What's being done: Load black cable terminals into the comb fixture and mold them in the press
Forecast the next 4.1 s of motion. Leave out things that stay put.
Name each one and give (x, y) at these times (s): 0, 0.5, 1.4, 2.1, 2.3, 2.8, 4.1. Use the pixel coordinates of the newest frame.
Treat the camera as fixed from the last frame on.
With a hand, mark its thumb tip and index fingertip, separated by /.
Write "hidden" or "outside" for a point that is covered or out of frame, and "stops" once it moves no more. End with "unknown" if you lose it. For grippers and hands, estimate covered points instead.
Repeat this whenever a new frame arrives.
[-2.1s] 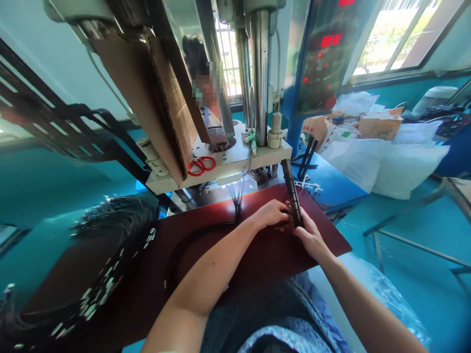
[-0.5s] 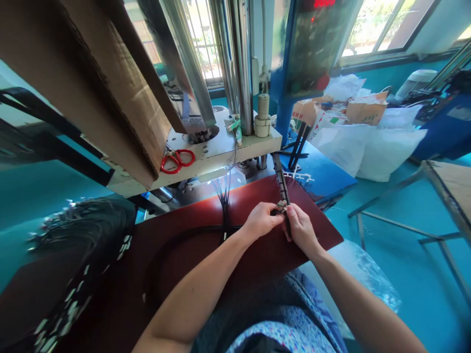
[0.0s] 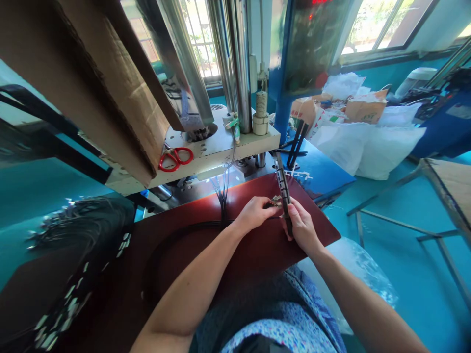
left hand: (281, 208)/(277, 212) (282, 210)/(279, 212) (276, 204)/(275, 208) (275, 206)/(273, 211) (275, 203)/(272, 208) (270, 198)/(267, 200) (264, 189)/(265, 192)

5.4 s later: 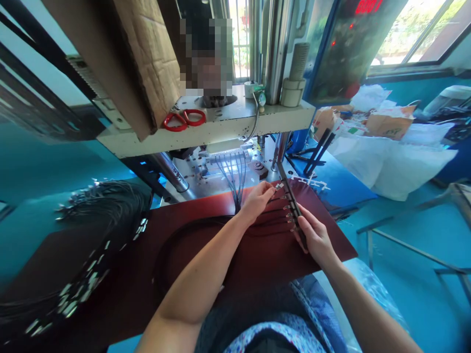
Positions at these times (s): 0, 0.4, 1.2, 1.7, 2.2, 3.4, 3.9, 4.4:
dark metal comb fixture bar: (292, 206) (291, 208) (285, 210) (288, 207) (285, 208) hidden (272, 206) (272, 206)
dark metal comb fixture bar: (227, 156) (227, 156) (227, 156) (227, 156) (227, 156) hidden hidden (239, 157)
small bunch of black cables: (197, 224) (198, 222) (193, 222) (191, 222) (192, 221) (187, 222) stops
small bunch of black cables: (238, 207) (238, 207) (238, 207) (238, 207) (238, 207) (231, 200) (220, 194) (225, 204)
left hand: (278, 188)/(275, 193) (279, 195)/(277, 198) (278, 194)/(277, 196) (271, 189)/(268, 190) (272, 191)/(272, 194) (241, 174)/(244, 172) (234, 164)/(240, 164) (240, 167)/(248, 167)

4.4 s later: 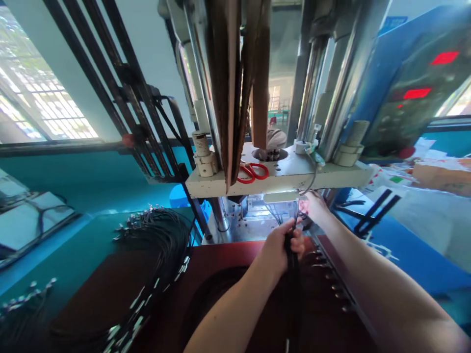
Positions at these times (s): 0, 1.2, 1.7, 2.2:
dark metal comb fixture bar: (341, 284) (341, 284) (341, 284) (347, 277)
small bunch of black cables: (237, 272) (237, 272) (237, 272) (248, 283)
small bunch of black cables: (293, 270) hidden outside hidden

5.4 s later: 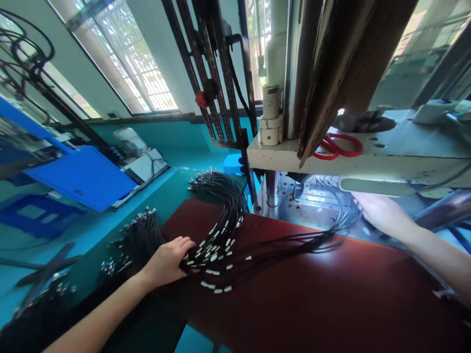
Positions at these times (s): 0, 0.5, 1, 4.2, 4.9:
dark metal comb fixture bar: (335, 186) (343, 199) hidden (334, 197) (334, 200)
small bunch of black cables: (283, 247) (303, 272) (318, 269) (309, 271) (307, 271)
right hand: (362, 202)/(350, 193) (368, 202)/(356, 202) (358, 200)/(342, 196) (374, 198)/(360, 191) (374, 197)/(359, 190)

